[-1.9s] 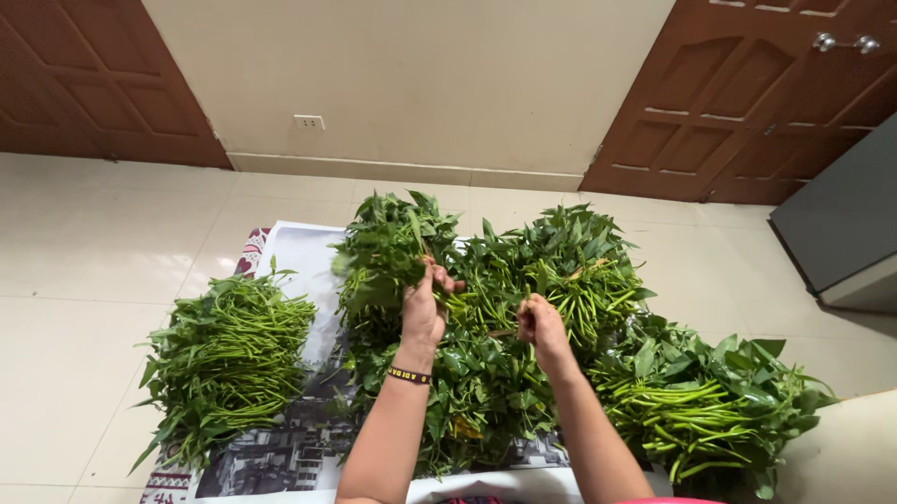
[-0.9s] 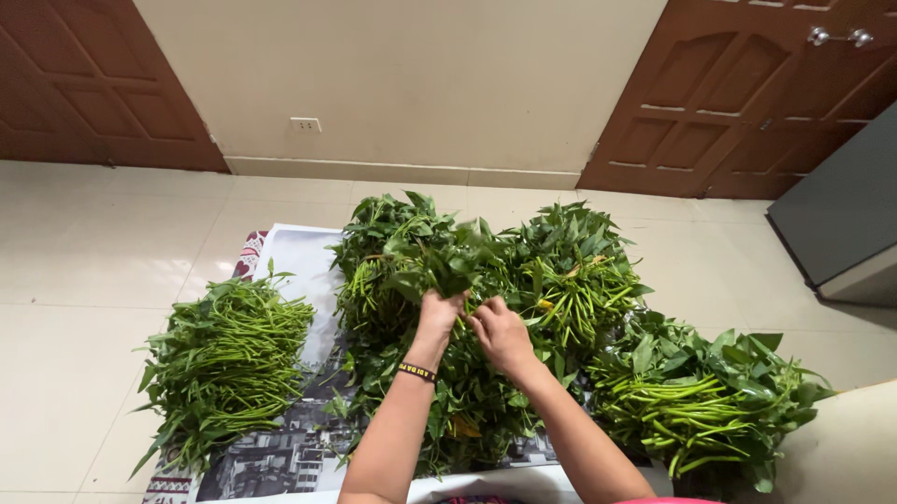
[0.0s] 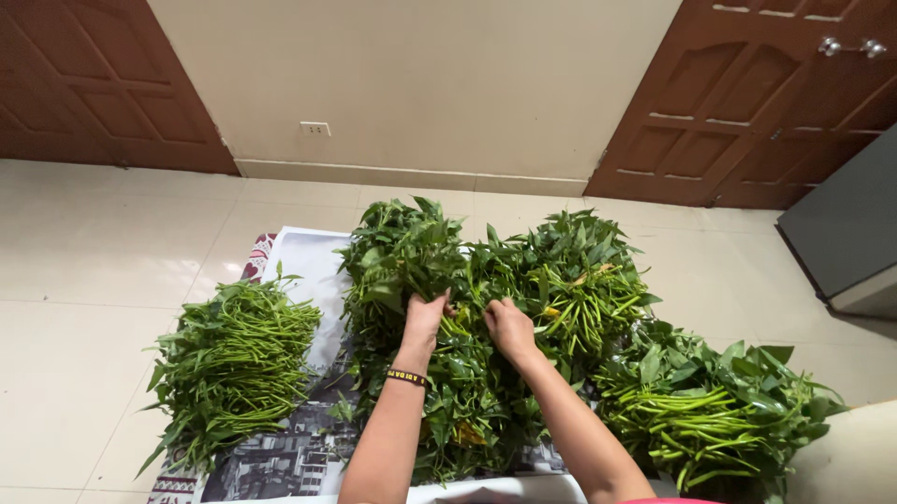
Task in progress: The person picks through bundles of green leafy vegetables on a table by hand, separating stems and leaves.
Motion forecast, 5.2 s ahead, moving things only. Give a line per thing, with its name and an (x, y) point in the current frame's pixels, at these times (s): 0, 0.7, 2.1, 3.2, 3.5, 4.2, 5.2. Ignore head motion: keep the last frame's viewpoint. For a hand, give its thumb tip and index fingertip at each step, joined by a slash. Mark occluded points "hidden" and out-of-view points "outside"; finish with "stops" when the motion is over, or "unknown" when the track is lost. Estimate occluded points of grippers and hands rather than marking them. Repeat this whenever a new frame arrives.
bunch of leafy green stems: (423, 267) (448, 269) (440, 265) (459, 275) (420, 263) (453, 278) (464, 275)
left hand: (445, 288)/(447, 293) (465, 289)/(467, 280) (464, 291)/(469, 282) (488, 298)/(486, 296) (453, 281)/(452, 275) (469, 292)/(469, 293) (477, 304)/(477, 292)
right hand: (483, 316)/(490, 313) (487, 309)/(478, 309) (497, 290)/(499, 279) (502, 310)/(504, 309) (497, 329)/(500, 327) (487, 302)/(487, 301) (496, 291)/(493, 283)

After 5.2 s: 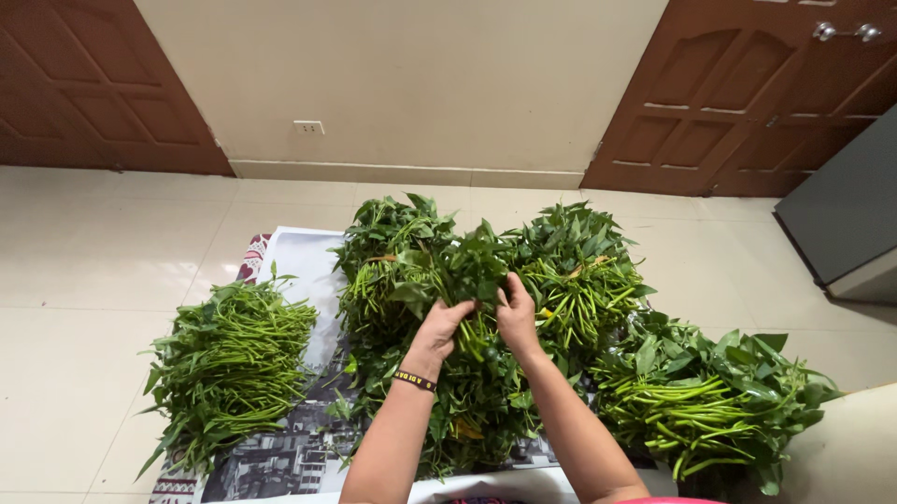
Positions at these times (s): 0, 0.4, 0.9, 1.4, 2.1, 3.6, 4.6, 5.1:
bunch of leafy green stems: (460, 273) (421, 268) (394, 260) (401, 263) (386, 260) (395, 250) (406, 254) (415, 253)
left hand: (473, 302)/(474, 290) (454, 291)/(454, 282) (420, 280)/(424, 280) (430, 281)/(434, 280) (420, 276)/(420, 275) (425, 267)/(422, 263) (437, 272)/(439, 273) (444, 282)/(449, 288)
right hand: (492, 289)/(489, 281) (488, 314)/(490, 309) (524, 300)/(521, 296) (493, 308)/(496, 304) (493, 319)/(508, 307) (466, 347)/(470, 357) (469, 336)/(470, 338) (464, 310)/(467, 300)

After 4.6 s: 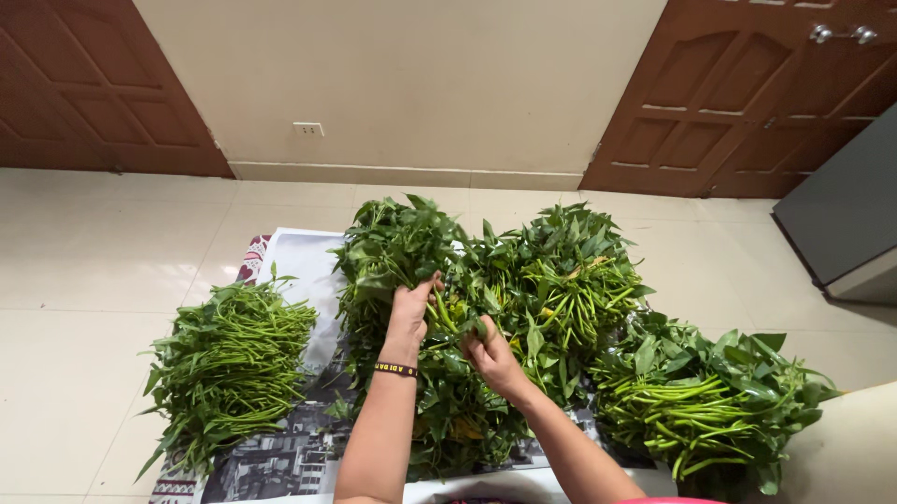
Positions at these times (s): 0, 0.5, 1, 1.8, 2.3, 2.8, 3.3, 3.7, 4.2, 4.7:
bunch of leafy green stems: (405, 256) (415, 255) (417, 251) (402, 256) (387, 247) (424, 258) (451, 258) (457, 259) (455, 266) (400, 252)
left hand: (436, 274)/(438, 275) (443, 284)/(448, 290) (455, 270)/(460, 268) (439, 261)/(446, 275) (417, 259)/(422, 262) (460, 281)/(461, 276) (468, 286)/(470, 282) (470, 290)/(474, 288) (474, 299)/(474, 293) (430, 274)/(436, 276)
right hand: (468, 338)/(469, 340) (463, 312)/(466, 302) (487, 281)/(484, 278) (519, 268)/(517, 274) (499, 337)/(510, 337) (505, 309)/(511, 300) (490, 301)/(491, 293) (492, 302)/(488, 298) (491, 296)/(497, 286) (488, 305)/(488, 301)

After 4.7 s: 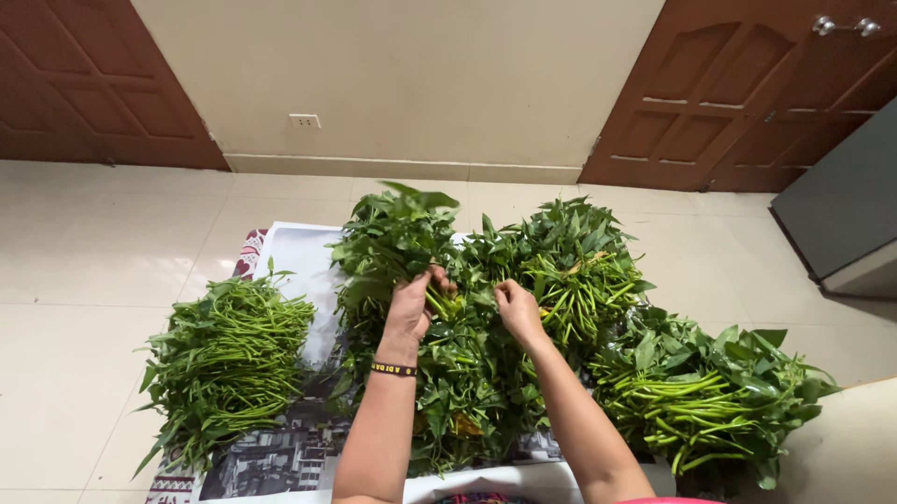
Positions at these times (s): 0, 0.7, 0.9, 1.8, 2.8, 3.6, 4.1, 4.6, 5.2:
bunch of leafy green stems: (399, 245) (438, 256) (467, 263) (459, 258) (389, 249) (422, 250) (426, 256) (376, 252) (381, 248)
left hand: (430, 267)/(436, 270) (465, 280)/(465, 276) (488, 294)/(487, 286) (474, 291)/(472, 280) (417, 272)/(422, 266) (461, 277)/(460, 273) (456, 281)/(462, 274) (404, 264)/(408, 255) (416, 270)/(420, 266)
right hand: (488, 298)/(488, 293) (522, 290)/(513, 292) (519, 287)/(508, 287) (502, 295)/(495, 288) (480, 304)/(486, 297) (481, 327)/(492, 331) (483, 330)/(493, 340) (479, 345)/(480, 336) (465, 311)/(468, 311)

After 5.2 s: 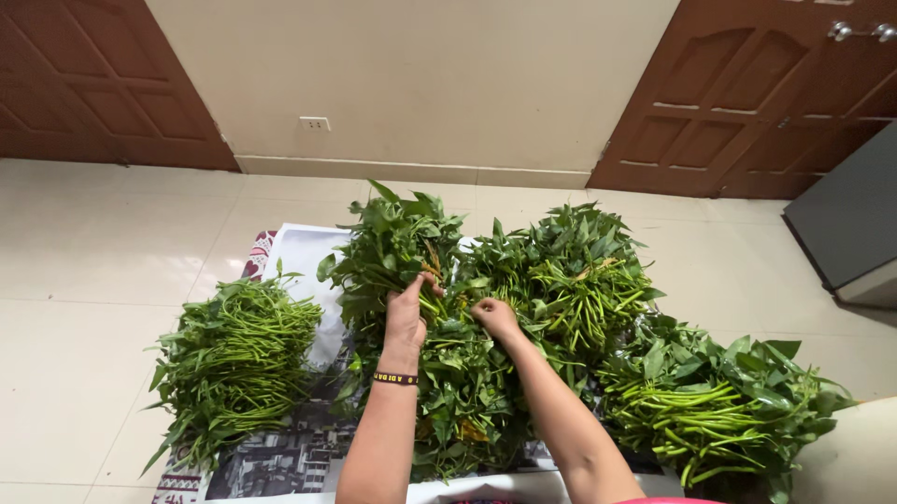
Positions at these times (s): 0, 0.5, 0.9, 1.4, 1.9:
bunch of leafy green stems: (387, 252) (457, 259) (457, 262) (390, 250) (394, 249)
yellow-green leaf: (467, 300) (490, 337) (472, 339) (476, 362) (479, 381)
left hand: (422, 274)/(426, 270) (470, 290)/(471, 286) (469, 296)/(467, 287) (422, 271)/(424, 272) (426, 276)/(427, 277)
right hand: (471, 315)/(474, 314) (476, 313)/(473, 318) (473, 325)/(469, 332) (479, 386)/(467, 377) (479, 319)/(486, 317)

